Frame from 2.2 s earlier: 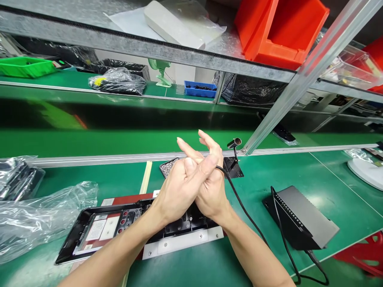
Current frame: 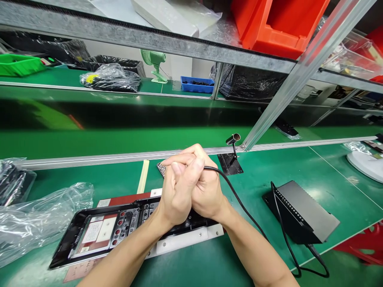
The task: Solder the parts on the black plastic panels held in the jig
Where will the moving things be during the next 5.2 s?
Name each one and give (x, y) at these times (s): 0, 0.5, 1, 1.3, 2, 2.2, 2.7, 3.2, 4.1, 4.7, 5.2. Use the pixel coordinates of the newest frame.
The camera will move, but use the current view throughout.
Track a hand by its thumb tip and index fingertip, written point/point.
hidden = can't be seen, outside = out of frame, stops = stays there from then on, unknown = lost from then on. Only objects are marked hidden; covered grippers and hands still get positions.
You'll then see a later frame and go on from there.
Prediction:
left hand: (200, 158)/(209, 179) (198, 158)/(201, 183) (196, 157)/(205, 177) (194, 157)/(203, 177) (194, 158)/(198, 180) (193, 157)/(201, 178) (192, 156)/(199, 178) (191, 155)/(195, 178) (194, 152)/(201, 176) (192, 153)/(194, 178) (192, 153)/(200, 177)
right hand: (174, 168)/(163, 165) (176, 166)/(166, 147) (175, 167)/(161, 166) stops

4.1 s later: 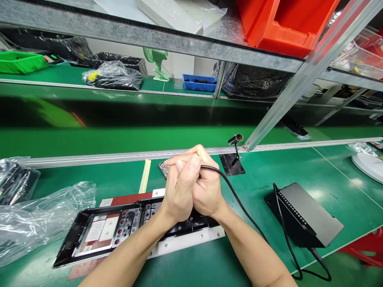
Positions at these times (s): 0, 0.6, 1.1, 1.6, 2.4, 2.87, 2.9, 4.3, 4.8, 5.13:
left hand: (197, 155)/(203, 178) (195, 156)/(197, 181) (195, 156)/(202, 180) (194, 157)/(199, 182) (194, 157)/(195, 182) (194, 158)/(198, 181) (194, 158)/(199, 181) (197, 157)/(201, 181) (196, 157)/(199, 181) (195, 157)/(198, 182)

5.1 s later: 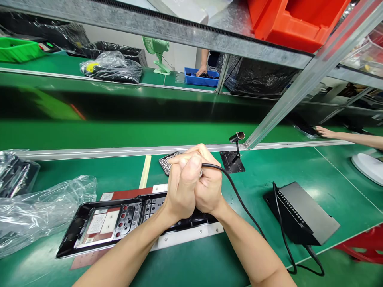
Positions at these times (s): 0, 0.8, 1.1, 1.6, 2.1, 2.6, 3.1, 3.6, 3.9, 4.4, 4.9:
yellow-handled soldering iron with black cord: (198, 177) (198, 177) (199, 177) (199, 177) (199, 178) (200, 179) (201, 178) (183, 189) stops
left hand: (197, 156)/(199, 180) (197, 156)/(201, 178) (196, 156)/(202, 177) (197, 157)/(205, 178) (199, 158)/(203, 180) (198, 158)/(205, 179) (200, 160)/(203, 184) (158, 176)/(186, 173) (149, 201)/(140, 215) (154, 211)/(142, 220) (155, 210)/(146, 218)
right hand: (180, 165)/(168, 162) (180, 165)/(170, 165) (180, 166)/(169, 164) (181, 166)/(169, 165) (182, 167)/(170, 165) (185, 166)/(172, 170) (185, 167)/(170, 165) (185, 165)/(168, 155) (190, 165)/(187, 182) (195, 159)/(197, 182) (197, 159)/(198, 182)

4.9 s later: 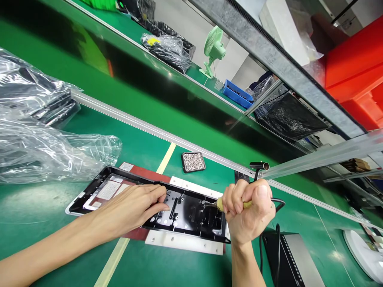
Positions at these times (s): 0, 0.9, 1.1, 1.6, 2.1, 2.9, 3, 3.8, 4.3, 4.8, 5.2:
right hand: (258, 182)/(247, 203) (257, 183)/(246, 204) (257, 182)/(247, 204) (255, 184)/(246, 207) (255, 184)/(246, 205) (252, 185)/(244, 207) (252, 185)/(244, 207) (253, 185)/(245, 208) (252, 185)/(244, 208) stops

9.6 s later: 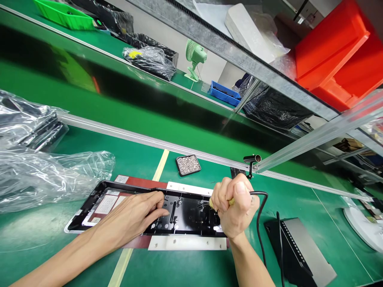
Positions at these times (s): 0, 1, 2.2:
yellow-handled soldering iron with black cord: (222, 203) (224, 203) (200, 217)
right hand: (235, 178)/(232, 201) (236, 187)/(235, 206) (227, 182)/(216, 212)

